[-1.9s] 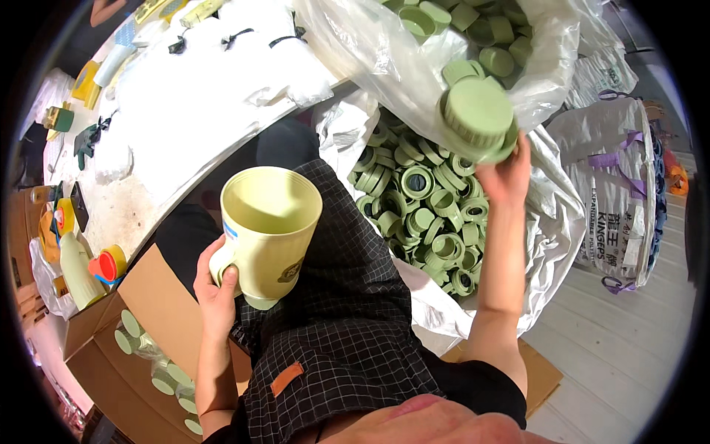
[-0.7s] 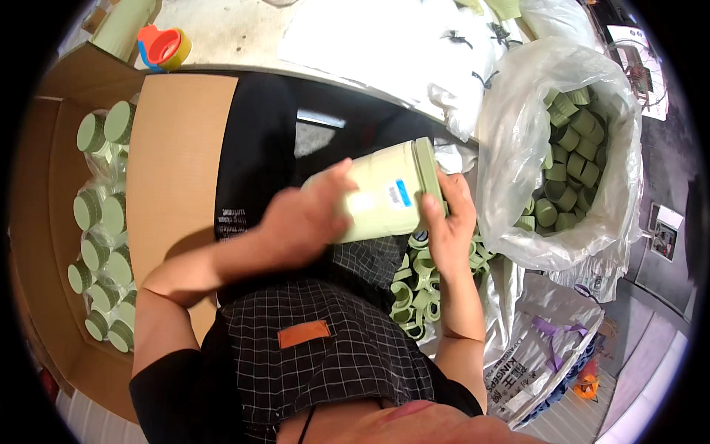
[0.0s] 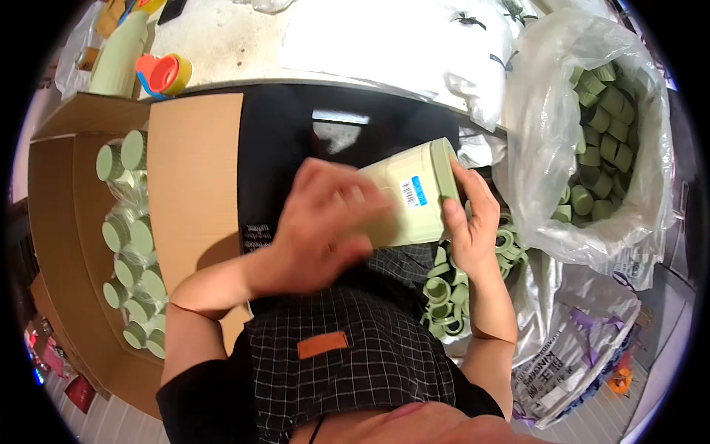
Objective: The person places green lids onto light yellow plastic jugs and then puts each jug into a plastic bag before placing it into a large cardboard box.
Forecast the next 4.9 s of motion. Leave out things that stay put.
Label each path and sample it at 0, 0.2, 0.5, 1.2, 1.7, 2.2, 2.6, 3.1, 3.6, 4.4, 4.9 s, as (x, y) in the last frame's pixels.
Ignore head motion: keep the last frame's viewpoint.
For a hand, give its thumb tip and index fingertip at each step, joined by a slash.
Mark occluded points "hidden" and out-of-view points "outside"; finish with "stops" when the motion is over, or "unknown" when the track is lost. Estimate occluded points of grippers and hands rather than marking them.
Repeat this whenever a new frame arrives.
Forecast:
light yellow plastic jug: (390, 200) (436, 186) (397, 179) (405, 187) (383, 181) (100, 189) hidden hidden hidden hidden hidden
green ring-shaped lid: (447, 183) (449, 173) (453, 171) (459, 173) (429, 166) hidden hidden hidden hidden hidden hidden
clear plastic bag: hidden hidden hidden (441, 118) (408, 170) (108, 187) hidden hidden hidden hidden hidden
light yellow plastic jug: (118, 58) (118, 58) (118, 58) (118, 58) (118, 58) (118, 58) (118, 58) (118, 58) (118, 57) (328, 31) (302, 150)
left hand: (373, 259)/(388, 221) (438, 186)/(436, 180) (382, 55)/(376, 58) (437, 83)/(432, 99) (348, 202)/(355, 145) (132, 244)/(120, 230) (116, 285)/(118, 288) (156, 91)/(117, 74) (99, 78)/(90, 105) (201, 64)/(218, 50) (243, 130)/(271, 115)
right hand: (441, 196)/(452, 158) (447, 194)/(456, 160) (465, 178)/(454, 155) (472, 129)/(475, 130) (403, 225)/(411, 204) (219, 268)/(176, 204) (301, 216)/(288, 191) (299, 177)/(295, 165) (319, 168)/(313, 157) (471, 96)/(434, 58) (518, 178)/(523, 163)

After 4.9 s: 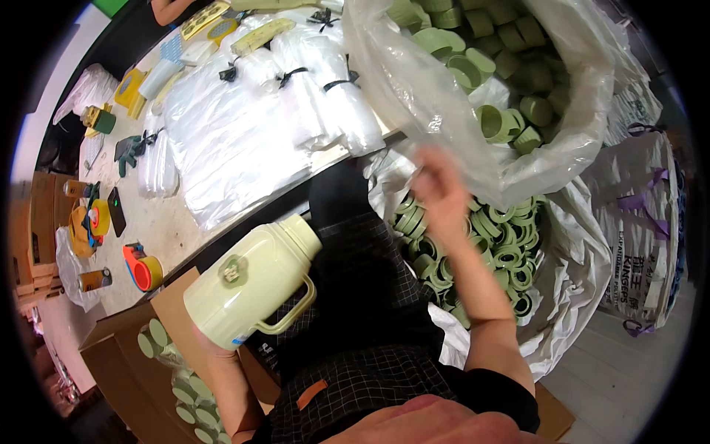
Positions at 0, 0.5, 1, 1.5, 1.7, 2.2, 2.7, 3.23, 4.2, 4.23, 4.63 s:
light yellow plastic jug: (250, 282) (275, 293) (246, 273) (251, 287) (220, 284) (290, 267) (281, 267) (304, 302) (297, 295) (293, 297) (295, 287)
green cup-shaped lid: hidden (476, 87) (376, 239) (346, 258) (316, 312) (307, 321) (298, 330) (285, 342) (273, 330) (273, 330) (268, 324)
green ring-shaped lid: hidden hidden hidden hidden hidden hidden (427, 234) (308, 277) (315, 258) stops
left hand: (199, 298)/(212, 275) (274, 339)/(270, 313) (217, 317)/(215, 305) (182, 321)/(178, 300) (149, 285)/(165, 279) (286, 303)/(245, 263) (250, 291)/(242, 273) (284, 303)/(281, 278) (312, 320)/(289, 288) (304, 319)/(282, 286) (253, 178)/(246, 178)
right hand: (419, 174)/(417, 152) (472, 95)/(489, 87) (376, 243)/(392, 200) (359, 280)/(350, 224) (362, 295)/(365, 258) (407, 195)/(417, 182) (431, 221)/(433, 220) (356, 308)/(333, 264) (346, 234)/(334, 214) (351, 225)/(336, 210) (340, 249)/(327, 205)

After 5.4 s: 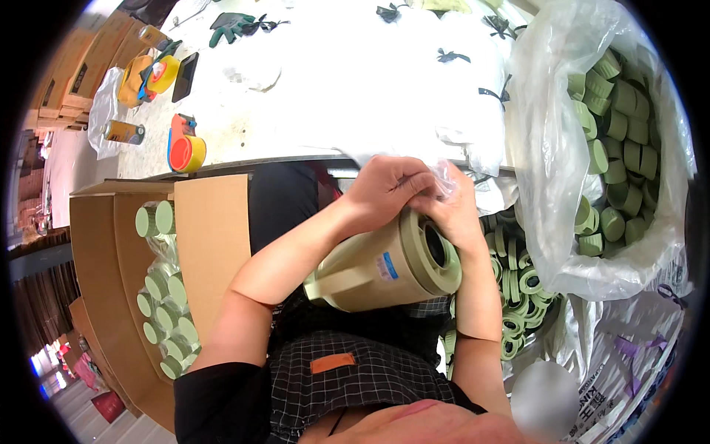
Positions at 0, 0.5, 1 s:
light yellow plastic jug: (366, 270) (366, 270) (268, 237)
green ring-shaped lid: (430, 250) (430, 250) (234, 167)
clear plastic bag: (427, 172) (437, 220) (283, 212)
left hand: (422, 170)/(425, 184) (388, 214)/(387, 186) (277, 277)/(245, 268)
right hand: (417, 190)/(421, 179) (485, 251)/(480, 250) (316, 304)/(305, 264)

